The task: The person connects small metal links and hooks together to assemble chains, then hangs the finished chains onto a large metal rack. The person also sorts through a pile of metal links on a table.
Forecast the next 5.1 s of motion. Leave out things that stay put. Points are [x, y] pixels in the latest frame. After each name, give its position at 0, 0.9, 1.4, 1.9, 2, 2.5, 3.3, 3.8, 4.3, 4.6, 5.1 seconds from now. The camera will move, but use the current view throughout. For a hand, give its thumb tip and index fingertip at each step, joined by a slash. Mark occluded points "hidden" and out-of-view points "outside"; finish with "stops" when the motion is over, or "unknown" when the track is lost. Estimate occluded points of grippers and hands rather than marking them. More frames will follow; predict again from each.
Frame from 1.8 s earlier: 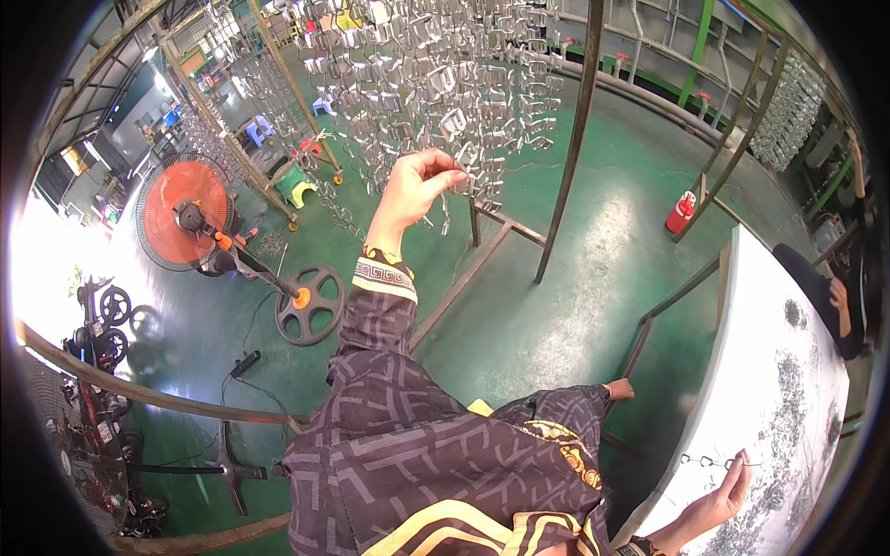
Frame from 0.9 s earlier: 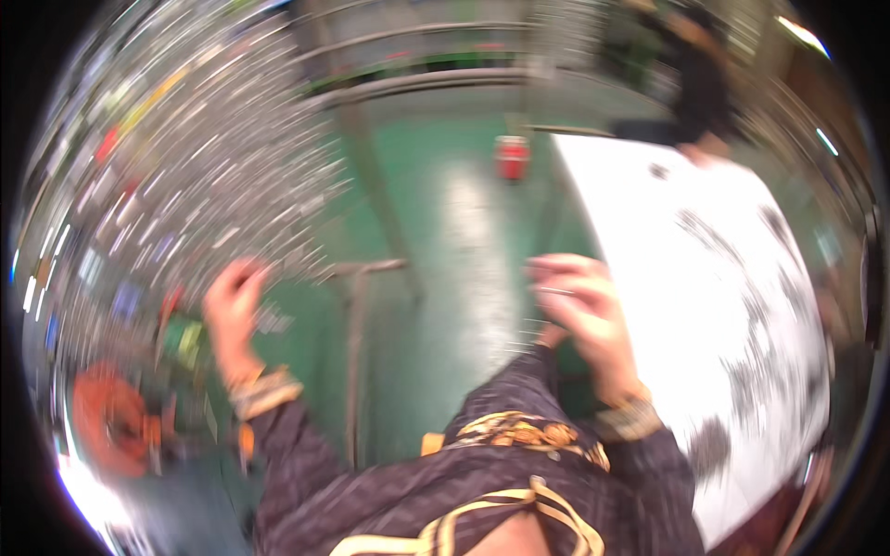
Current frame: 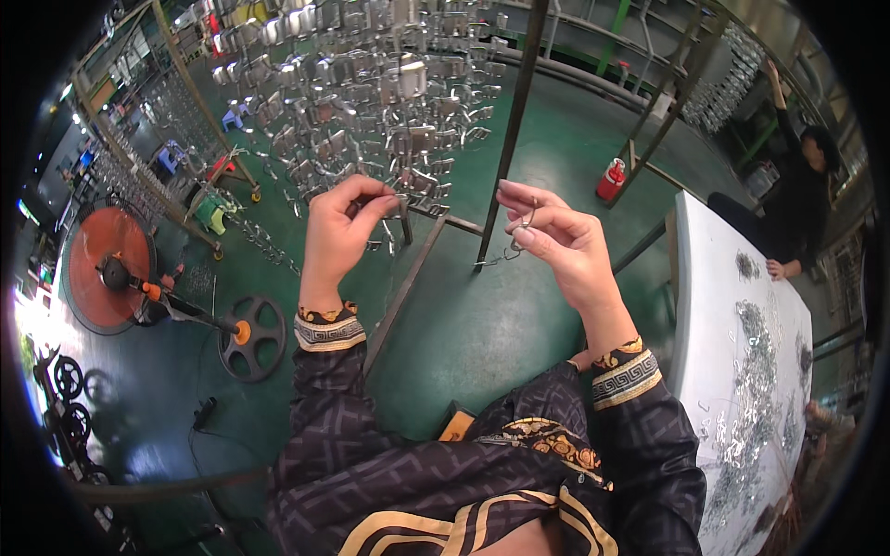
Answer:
short chain of metal hooks and links: [512, 247] [438, 244] [447, 242] hidden hidden hidden hidden hidden hidden hidden hidden
partly assembled chain of hooks and links: hidden hidden hidden [586, 280] [608, 304] [674, 411] [663, 439] [657, 453] [654, 465] [647, 463] [641, 456]
silver metal link: hidden hidden hidden hidden hidden [691, 460] [691, 460] [688, 459] [678, 465] [663, 468] hidden
left hand: [388, 199]/[386, 195] [396, 190]/[393, 186] [406, 202]/[397, 194] [579, 294]/[589, 266] [611, 311]/[626, 288] [671, 410]/[682, 409] [655, 446]/[663, 444] [652, 448]/[656, 445] [642, 464]/[649, 460] [633, 461]/[638, 458] [639, 446]/[647, 448]
right hand: [515, 236]/[509, 227] [421, 205]/[419, 203] [442, 217]/[438, 216] [581, 290]/[581, 277] [596, 310]/[597, 288] [665, 410]/[672, 401] [673, 468]/[684, 466] [672, 464]/[679, 465] [661, 469]/[660, 468] [655, 466]/[657, 470] [637, 459]/[646, 463]

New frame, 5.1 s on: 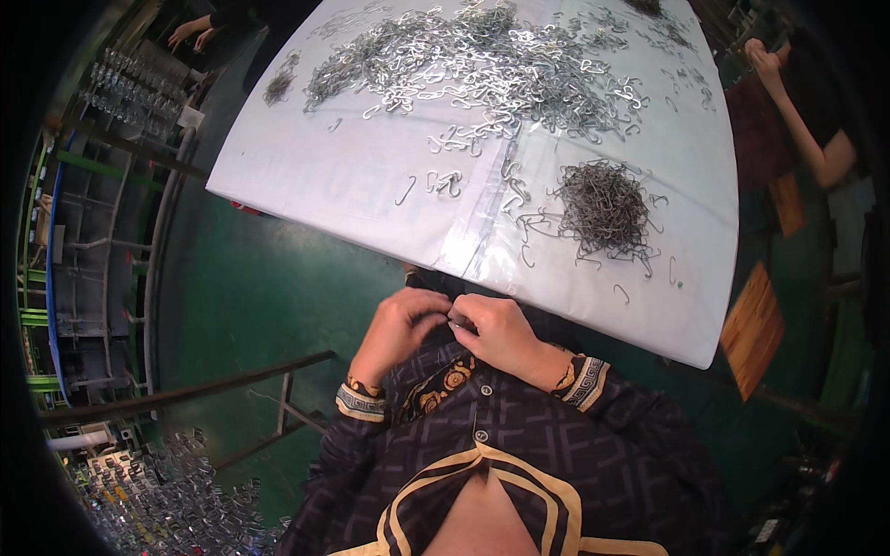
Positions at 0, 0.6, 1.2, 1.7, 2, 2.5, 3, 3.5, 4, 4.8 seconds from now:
partly assembled chain of hooks and links: [453, 320] [458, 337] [457, 340] [457, 342] [454, 340] [451, 342] [455, 335] [459, 327] [455, 308] [454, 305]
thin wire hook: hidden hidden [539, 231] [546, 239] [444, 193] [382, 202] [372, 208] stops
thin wire hook: hidden hidden hidden hidden [517, 231] [517, 231] [517, 228] [483, 232] [446, 303] hidden
left hand: [441, 319]/[445, 305] [499, 236]/[510, 225] [528, 242]/[525, 239] [539, 243]/[539, 240] [443, 193]/[443, 191] [396, 219]/[396, 203] [510, 242]/[516, 233] [482, 234]/[477, 233] [445, 310]/[439, 310] [432, 306]/[432, 303]
right hand: [455, 330]/[460, 319] [455, 342]/[462, 330] [456, 345]/[460, 330] [455, 345]/[461, 332] [453, 343]/[459, 332] [450, 345]/[459, 335] [452, 340]/[461, 330] [457, 334]/[464, 324] [457, 314]/[462, 306] [471, 312]/[476, 293]

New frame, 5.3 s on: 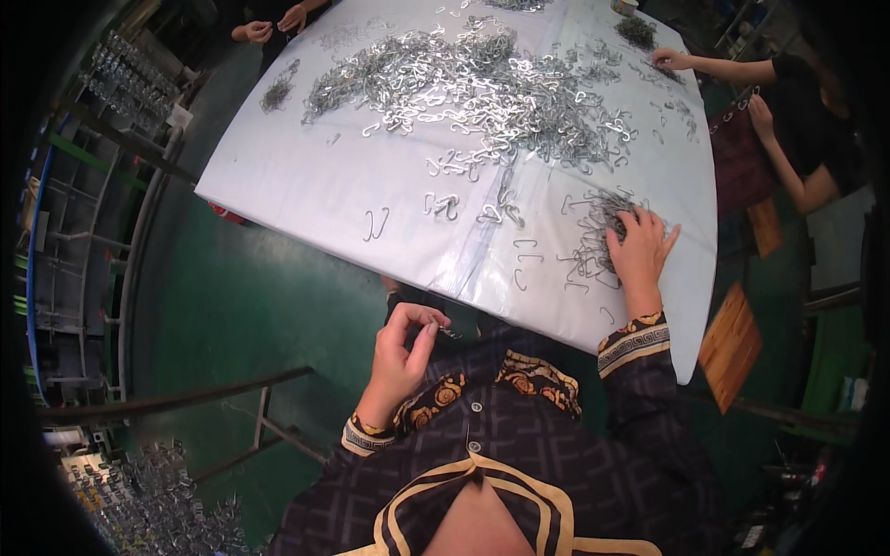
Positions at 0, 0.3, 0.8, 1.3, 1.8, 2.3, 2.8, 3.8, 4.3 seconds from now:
partly assembled chain of hooks and links: [446, 331] [445, 326] [442, 328] [430, 325] [430, 329] [436, 336] [452, 333] [468, 315] [466, 325]
silver metal link: hidden hidden hidden hidden hidden [513, 188] [520, 192] [471, 308] [466, 324]
left hand: [432, 324]/[429, 322] [434, 324]/[431, 321] [428, 320]/[427, 319] [414, 323]/[412, 324] [418, 330]/[417, 329] [425, 333]/[425, 331] [434, 337]/[433, 333] [465, 331]/[460, 325] [457, 342]/[457, 331]
right hand: [611, 235]/[622, 215] [530, 254]/[548, 208] [564, 149]/[590, 131] [543, 139]/[562, 116] [465, 185]/[490, 155] [521, 196]/[527, 183] [519, 202]/[523, 180] [475, 317]/[479, 314] [471, 330]/[478, 327]

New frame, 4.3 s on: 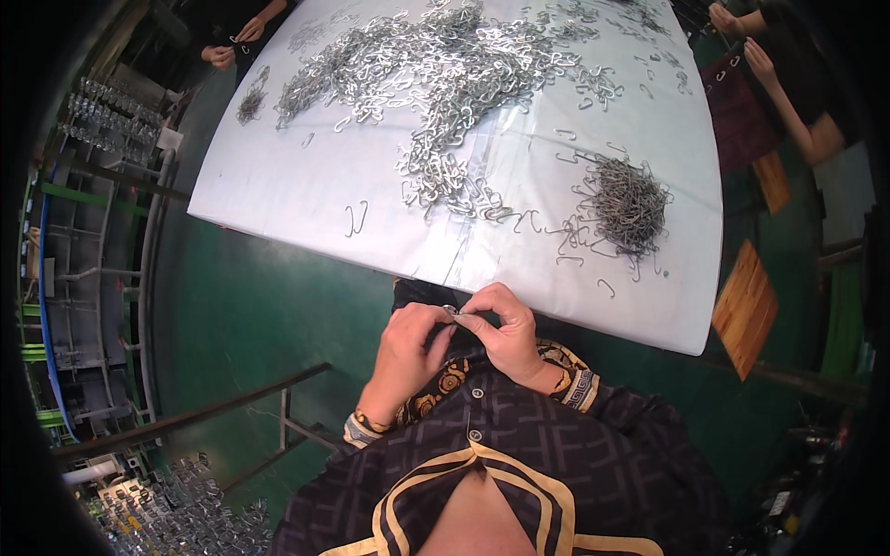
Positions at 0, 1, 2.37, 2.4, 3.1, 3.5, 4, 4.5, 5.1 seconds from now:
thin wire hook: [520, 222] [518, 230] [447, 311] [448, 316] hidden hidden hidden hidden hidden
silver metal link: hidden hidden hidden hidden hidden [515, 191] [494, 187] [509, 183] [491, 212]
left hand: [447, 331]/[445, 320] [495, 251]/[515, 235] [444, 312]/[440, 308] [442, 319]/[438, 315] [436, 316]/[437, 310] [435, 323]/[435, 319] [435, 322]/[434, 320] [440, 323]/[437, 320] [448, 321]/[446, 316]
right hand: [460, 318]/[466, 314] [462, 328]/[470, 321] [466, 321]/[472, 317] [465, 321]/[471, 317] [487, 263]/[495, 242] [512, 198]/[517, 178] [491, 199]/[492, 181] [507, 190]/[509, 184] [485, 217]/[485, 211]

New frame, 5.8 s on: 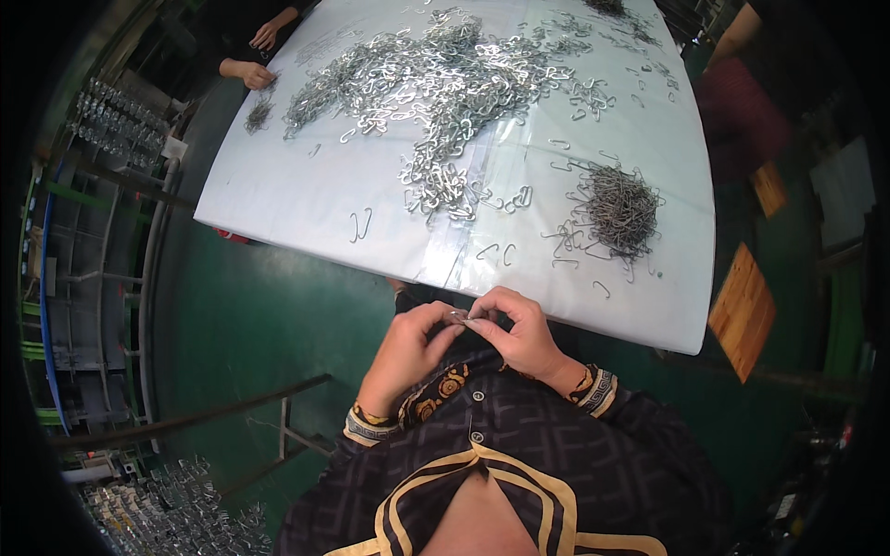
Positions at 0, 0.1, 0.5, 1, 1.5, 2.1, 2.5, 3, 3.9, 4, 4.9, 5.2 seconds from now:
partly assembled chain of hooks and links: [459, 317] [461, 323] [473, 337] [462, 336] [469, 337] [467, 337] [470, 326] [462, 309] [462, 318] [455, 324] [468, 306] [467, 306]
thin wire hook: hidden hidden hidden hidden hidden hidden [481, 236] [449, 302] hidden hidden hidden hidden
silver metal link: hidden hidden hidden hidden hidden hidden hidden hidden [510, 208] [506, 200] [484, 263] [465, 288]
left hand: [458, 330]/[456, 320] [449, 306]/[452, 296] [557, 252]/[575, 241] [484, 245]/[495, 233] [549, 246]/[560, 237] [525, 249]/[521, 248] [482, 241]/[477, 243] [442, 311]/[438, 311] [446, 319]/[444, 315] [444, 321]/[440, 319] [466, 321]/[459, 310] [463, 325]/[454, 318]
right hand: [472, 324]/[474, 317] [473, 330]/[477, 322] [480, 342]/[487, 335] [473, 341]/[477, 334] [476, 343]/[482, 337] [474, 342]/[480, 336] [479, 332]/[484, 327] [472, 318]/[476, 314] [508, 224]/[511, 210] [508, 212]/[512, 196] [485, 271]/[488, 263] [470, 292]/[471, 287]

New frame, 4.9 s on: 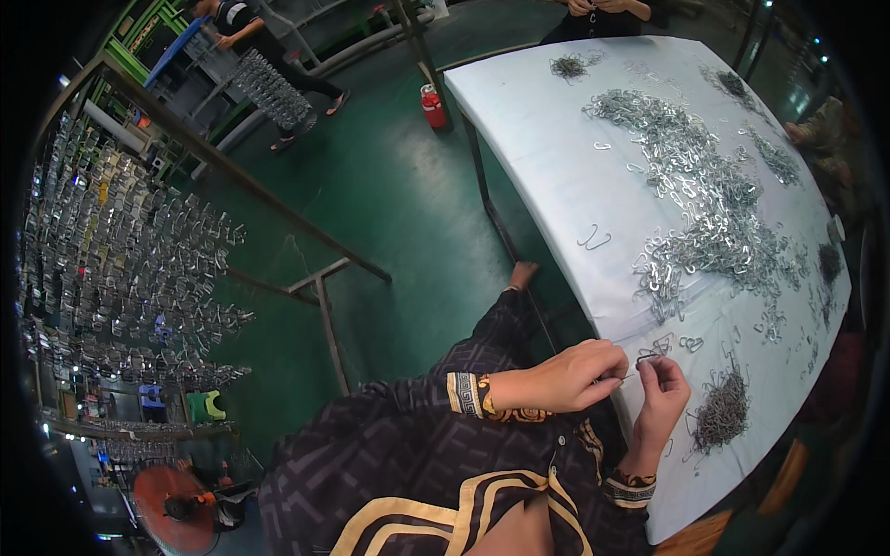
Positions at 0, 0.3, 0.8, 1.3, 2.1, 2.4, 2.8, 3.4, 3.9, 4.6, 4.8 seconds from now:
partly assembled chain of hooks and links: [624, 378] [619, 376] [613, 373] [605, 377] [605, 379] [611, 374] [604, 373] [613, 371] [614, 369] [613, 383] [606, 385]
silver metal link: [647, 359] [626, 363] [616, 370] hidden hidden hidden hidden hidden hidden hidden hidden
thin wire hook: hidden hidden hidden hidden [658, 328] [639, 338] [614, 366] hidden hidden hidden hidden
silver metal link: hidden hidden hidden hidden hidden hidden hidden [673, 319] [671, 327] [619, 384] [610, 385]
left hand: [612, 385]/[617, 374] [607, 386]/[609, 376] [596, 380]/[602, 370] [647, 345]/[643, 338] [652, 333]/[654, 327] [637, 343]/[636, 343] [613, 362]/[612, 360] [607, 366]/[609, 359] [611, 362]/[613, 356] [599, 391]/[605, 384] [602, 375]/[610, 368]
right hand: [642, 364]/[647, 361] [625, 368]/[628, 365] [618, 379]/[623, 378] [605, 389]/[612, 387] [607, 387]/[613, 387] [612, 384]/[615, 386] [603, 383]/[608, 382] [673, 319]/[680, 314] [673, 332]/[673, 332] [615, 385]/[624, 387] [608, 389]/[617, 391]

